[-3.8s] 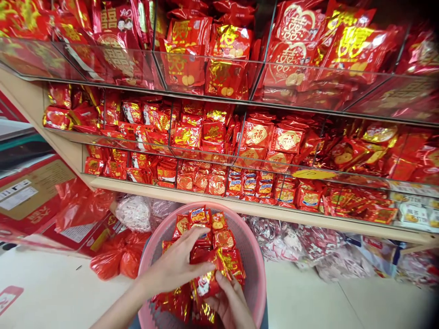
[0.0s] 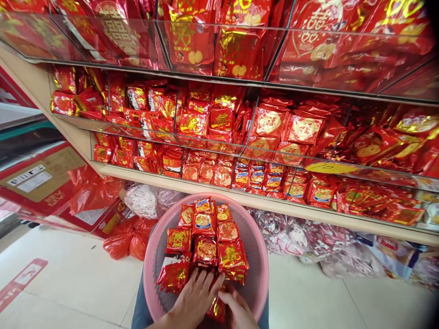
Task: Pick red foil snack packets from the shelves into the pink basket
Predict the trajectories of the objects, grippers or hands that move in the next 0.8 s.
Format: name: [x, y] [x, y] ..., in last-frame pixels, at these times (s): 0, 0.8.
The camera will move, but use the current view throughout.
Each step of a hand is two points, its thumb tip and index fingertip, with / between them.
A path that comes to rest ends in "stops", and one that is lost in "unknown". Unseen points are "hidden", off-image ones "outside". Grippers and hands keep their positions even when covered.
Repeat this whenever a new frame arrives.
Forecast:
left hand: [205, 298]/[224, 275] [216, 293]/[220, 275]
right hand: [220, 290]/[218, 278] [215, 291]/[213, 286]

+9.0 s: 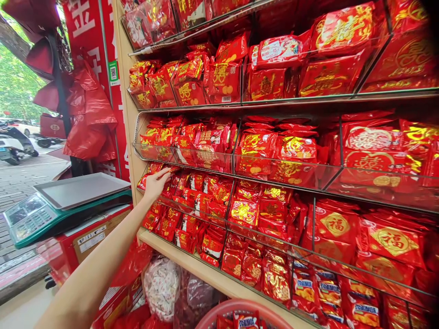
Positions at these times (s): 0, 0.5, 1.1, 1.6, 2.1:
red and gold foil snack packet: [156, 174] [160, 210] outside outside outside
left hand: [171, 173]/[171, 168] [151, 220]/[155, 207] outside outside outside

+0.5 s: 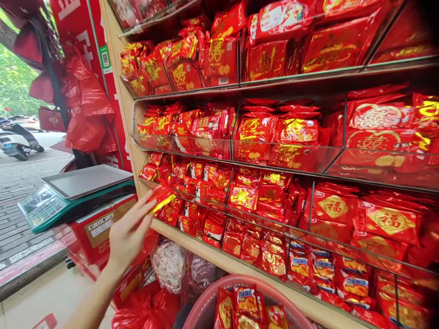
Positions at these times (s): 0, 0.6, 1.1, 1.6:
red and gold foil snack packet: [161, 198] outside outside outside
left hand: [153, 208]/[157, 196] outside outside outside

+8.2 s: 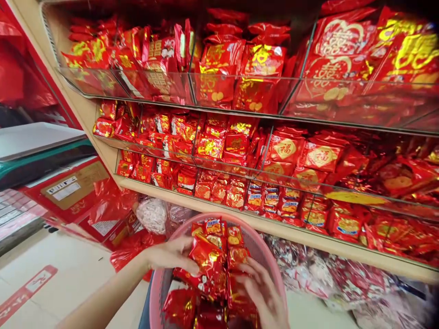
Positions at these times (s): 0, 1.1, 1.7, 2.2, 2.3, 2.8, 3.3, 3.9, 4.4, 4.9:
red and gold foil snack packet: [206, 265] [218, 294] [199, 300] outside outside outside outside outside hidden hidden
red foil snack packet with gold edges: hidden hidden [240, 303] [254, 320] [254, 321] [252, 321] [250, 324] outside outside outside
left hand: [201, 276]/[208, 265] [216, 315]/[229, 267] [193, 316]/[201, 273] outside outside outside/[218, 315] outside/[214, 315] outside/[223, 305] outside outside
right hand: [253, 278]/[251, 261] [226, 293]/[232, 278] [252, 298]/[249, 291] [265, 316]/[262, 305] [265, 316]/[261, 306] [263, 317]/[259, 310] [262, 318]/[256, 310] outside/[241, 323] outside outside

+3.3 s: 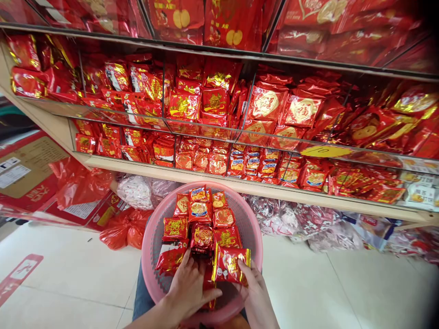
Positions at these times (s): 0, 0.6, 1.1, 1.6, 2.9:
red and gold foil snack packet: [206, 288] [193, 293] hidden hidden hidden
red foil snack packet with gold edges: [231, 265] [220, 285] [208, 296] [209, 296] [196, 282]
left hand: [221, 289]/[203, 265] [203, 296]/[207, 257] [204, 314]/[211, 277] [200, 317]/[212, 280] [151, 237]/[143, 247]
right hand: [241, 259]/[237, 254] [228, 274]/[224, 266] [210, 285]/[211, 286] [209, 291]/[212, 291] [260, 250]/[267, 257]

